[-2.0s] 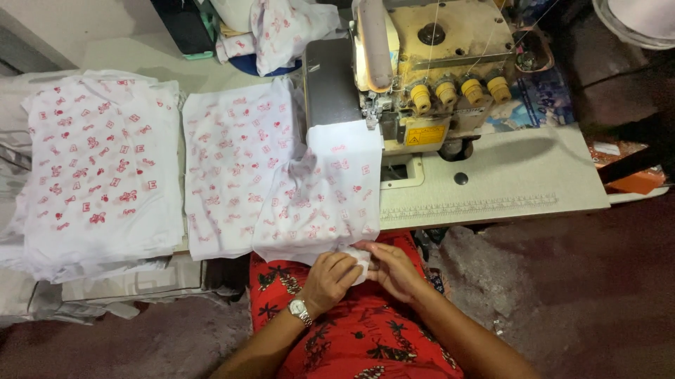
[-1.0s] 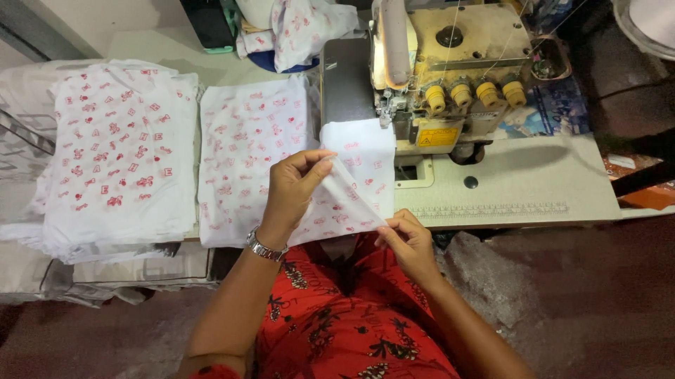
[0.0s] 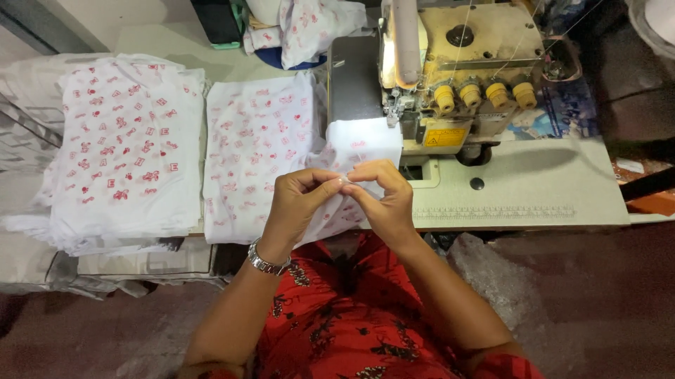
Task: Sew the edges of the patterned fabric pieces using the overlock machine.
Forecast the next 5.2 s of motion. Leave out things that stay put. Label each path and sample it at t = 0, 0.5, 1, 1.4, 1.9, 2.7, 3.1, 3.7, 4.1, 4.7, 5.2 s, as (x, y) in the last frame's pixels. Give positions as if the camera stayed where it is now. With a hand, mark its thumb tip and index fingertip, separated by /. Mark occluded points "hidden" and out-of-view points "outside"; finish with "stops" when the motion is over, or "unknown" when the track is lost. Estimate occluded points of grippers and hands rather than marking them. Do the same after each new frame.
white fabric piece with red print: (353, 168) (349, 167) (348, 168) (349, 167) (347, 177) (342, 200) (341, 201) (342, 203) (352, 188) (369, 182) (349, 203)
left hand: (347, 180)/(346, 178) (324, 171)/(324, 172) (329, 185)/(329, 174) (331, 183)/(329, 178) (328, 217)/(330, 222) (389, 297)/(376, 299) (388, 300)/(377, 300) (370, 306)/(366, 303) (329, 232)/(331, 235) (363, 167)/(363, 169) (392, 303)/(389, 298)
right hand: (339, 187)/(350, 179) (334, 193)/(336, 195) (334, 177)/(339, 177) (336, 184)/(338, 173) (387, 311)/(379, 309) (391, 217)/(404, 202) (388, 227)/(393, 221) (391, 228)/(396, 225) (390, 229)/(386, 226) (391, 230)/(392, 228) (397, 224)/(411, 215)

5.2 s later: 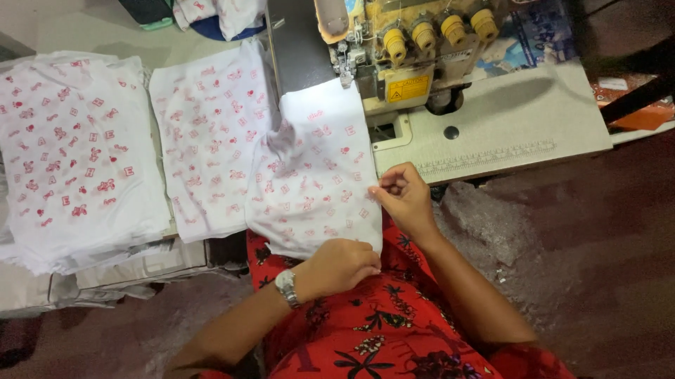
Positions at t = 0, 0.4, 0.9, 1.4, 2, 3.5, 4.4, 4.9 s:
white fabric piece with red print: (319, 177) (319, 177) (318, 171) (327, 152) (328, 151) (331, 145) (324, 111) (322, 89)
left hand: (378, 270)/(374, 266) (376, 263)/(373, 262) (328, 245)/(335, 247) (303, 119)/(301, 123) (316, 117)/(315, 115) (315, 108)/(314, 107) (304, 74)/(301, 78) (304, 78)/(298, 58)
right hand: (372, 190)/(385, 178) (371, 190)/(388, 178) (392, 199)/(370, 194) (366, 202)/(367, 200) (366, 205)/(367, 202) (367, 206)/(368, 201) (358, 163)/(359, 159) (354, 142)/(356, 138)

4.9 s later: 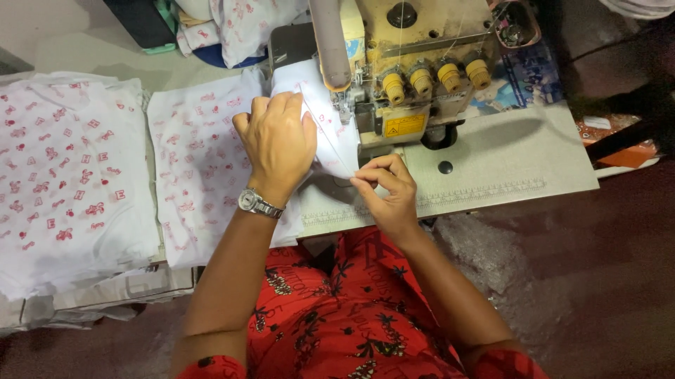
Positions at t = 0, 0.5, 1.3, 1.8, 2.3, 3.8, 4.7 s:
white fabric piece with red print: (322, 126) (316, 108) (305, 93) (298, 92) (289, 88) (349, 178) (207, 287)
left hand: (305, 115)/(299, 96) (302, 109)/(293, 89) (292, 87)/(279, 74) (284, 76)/(271, 61) (266, 77)/(263, 79) (309, 202)/(310, 196) (150, 299)/(173, 267)
right hand: (352, 178)/(354, 175) (353, 154)/(354, 151) (354, 143)/(352, 126) (360, 186)/(360, 172) (353, 196)/(350, 186) (372, 137)/(370, 132) (269, 236)/(272, 231)

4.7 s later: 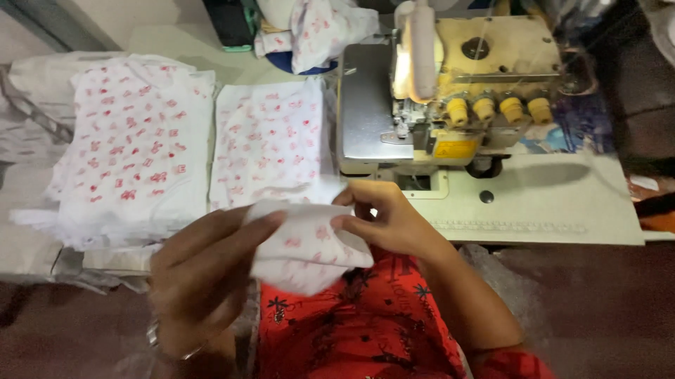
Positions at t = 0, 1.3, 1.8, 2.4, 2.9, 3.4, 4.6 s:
white fabric piece with red print: (308, 240) (266, 160) (245, 158) stops
white fabric piece with red print: (137, 142) (137, 142) (137, 142) (131, 142) (129, 142) stops
left hand: (249, 245)/(272, 221) (259, 150)/(253, 129) (150, 191)/(154, 181) (135, 177)/(137, 176) (160, 207)/(148, 185) (156, 204)/(151, 203) (151, 198)/(146, 166)
right hand: (331, 220)/(334, 217) (273, 173)/(262, 149) (238, 169)/(225, 159) (166, 188)/(164, 174) (162, 190)/(174, 198) (167, 197)/(166, 200) (153, 191)/(147, 188)

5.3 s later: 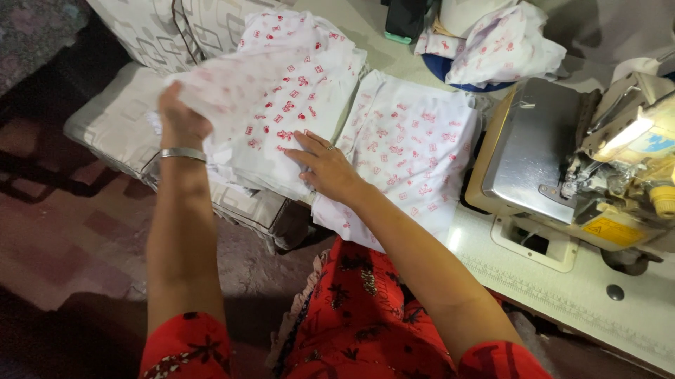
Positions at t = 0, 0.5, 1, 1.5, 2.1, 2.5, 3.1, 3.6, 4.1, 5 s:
white fabric piece with red print: (248, 74) (85, 39) (239, 16) (266, 101) (265, 97) (264, 103) (264, 101) (267, 98) (266, 92) (269, 91)
left hand: (180, 78)/(201, 71) outside/(4, 18) outside (205, 117)/(161, 106) (281, 145)/(285, 142) (291, 176)/(294, 174) (286, 160)/(285, 158) (270, 149)/(272, 141) (269, 139)/(273, 137) (262, 131)/(267, 110)
right hand: (301, 173)/(287, 152) (306, 176)/(285, 155) (308, 184)/(289, 159) (308, 182)/(292, 160) (310, 167)/(303, 143) (320, 157)/(312, 137) (296, 163)/(294, 150) (305, 162)/(302, 157) (281, 144)/(279, 139) (281, 130)/(282, 129)

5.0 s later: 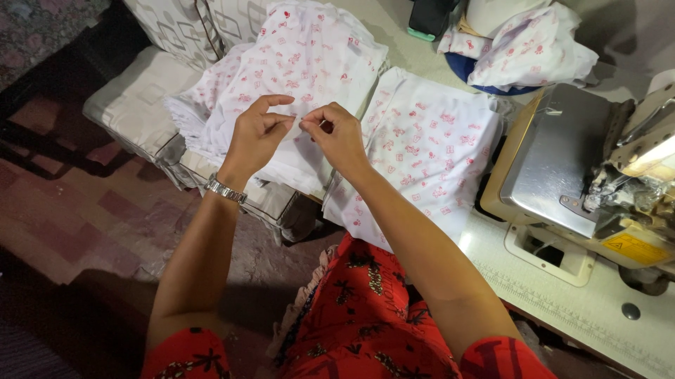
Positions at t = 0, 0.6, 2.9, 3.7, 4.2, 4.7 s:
white fabric piece with red print: (292, 82) (291, 81) (405, 145) (567, 212) (592, 233) (571, 296)
left hand: (283, 123)/(290, 101) (302, 124)/(301, 118) unknown
right hand: (302, 123)/(304, 122) (304, 122)/(307, 118) (432, 208)/(448, 166) (548, 228)/(559, 229) (589, 254)/(604, 257) (581, 357)/(616, 369)

